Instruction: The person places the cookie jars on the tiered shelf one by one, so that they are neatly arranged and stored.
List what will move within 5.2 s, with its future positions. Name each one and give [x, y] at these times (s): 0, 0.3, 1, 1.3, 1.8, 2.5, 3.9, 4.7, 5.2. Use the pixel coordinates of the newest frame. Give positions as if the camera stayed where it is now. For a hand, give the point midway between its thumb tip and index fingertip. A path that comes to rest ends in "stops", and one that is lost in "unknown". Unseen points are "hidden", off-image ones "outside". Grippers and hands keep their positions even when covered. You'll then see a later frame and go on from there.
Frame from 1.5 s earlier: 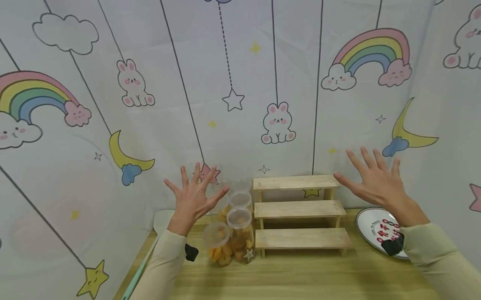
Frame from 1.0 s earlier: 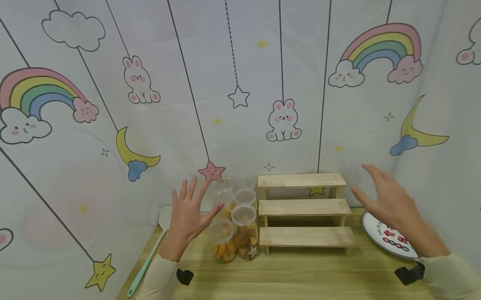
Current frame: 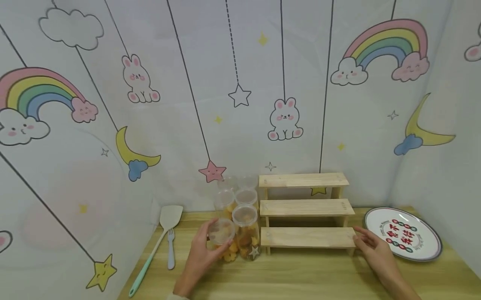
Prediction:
short clear jar of orange cookies: [224, 240] [225, 242] [212, 222] [214, 200] [252, 180] [295, 176] [323, 166] stops
left hand: [221, 227] [221, 231] [208, 215] [211, 196] [250, 176] [291, 169] [312, 173] [308, 178] [262, 193]

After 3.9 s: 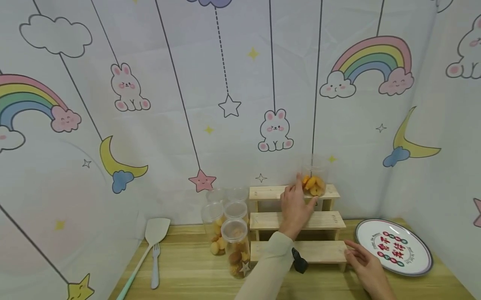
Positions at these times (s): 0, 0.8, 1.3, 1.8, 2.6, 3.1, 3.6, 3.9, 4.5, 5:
tall clear jar of brown cookies with star sticker: [237, 248] [237, 248] [237, 248] [237, 248] [235, 249] [237, 248] [232, 234] [246, 226] [267, 191] [271, 174]
left hand: [303, 184] [299, 189] [251, 205] [224, 225] [228, 236] [235, 252] [234, 242] [248, 236] [264, 197] [269, 182]

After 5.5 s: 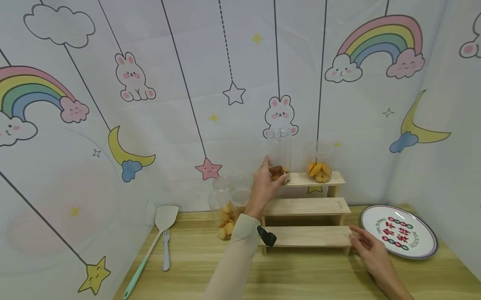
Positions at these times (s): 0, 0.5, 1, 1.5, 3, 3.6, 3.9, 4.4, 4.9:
wide clear jar of red-filled sandwich cookies: [223, 215] [223, 215] [223, 215] [223, 215] [213, 204] [210, 182] [220, 171] [264, 176] [298, 186]
left hand: [274, 164] [275, 166] [250, 173] [211, 199] [211, 207] [207, 186] [218, 177] [257, 181] [291, 187]

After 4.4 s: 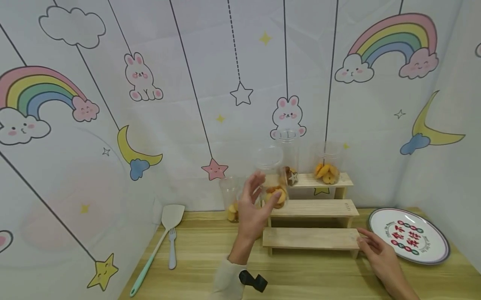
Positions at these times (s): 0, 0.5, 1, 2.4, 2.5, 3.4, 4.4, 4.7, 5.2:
wide clear jar of red-filled sandwich cookies: [272, 177] [306, 187] [326, 187] [335, 186] stops
tall clear jar of flower-shaped cookies: [250, 214] [250, 214] [250, 214] [250, 214] [250, 214] [250, 214] [251, 215] [248, 210] [247, 200]
left hand: [265, 182] [298, 189] [316, 188] [292, 197] [279, 193] [244, 206] [245, 213] [243, 209] [243, 200]

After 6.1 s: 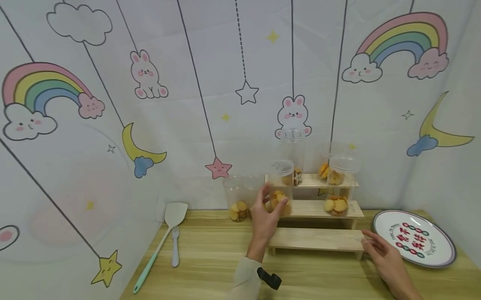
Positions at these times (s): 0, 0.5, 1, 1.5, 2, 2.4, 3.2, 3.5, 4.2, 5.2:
tall clear jar of flower-shaped cookies: [281, 188] [294, 187] stops
wide clear jar of pale round cookies: [236, 199] [236, 199] [236, 199] [236, 199] [236, 199] [238, 199] [233, 201] [229, 206] [236, 216] [287, 217]
left hand: [273, 190] [286, 199] [278, 200] [239, 197] [229, 197] [230, 199] [228, 203] [225, 208] [234, 216] [283, 221]

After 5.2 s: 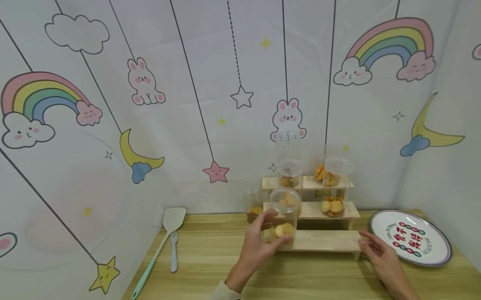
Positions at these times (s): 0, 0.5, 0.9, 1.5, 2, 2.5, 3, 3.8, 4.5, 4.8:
wide clear jar of pale round cookies: [284, 218] [327, 220] [340, 220] [345, 220] stops
slim clear jar of brown and golden cookies: [254, 202] [254, 202] [254, 202] [254, 202] [254, 202] [254, 202] [254, 202] [252, 201] [243, 210] [245, 214]
left hand: [279, 223] [319, 222] [332, 223] [334, 225] [320, 229] [268, 223] [245, 203] [248, 199] [239, 209] [243, 214]

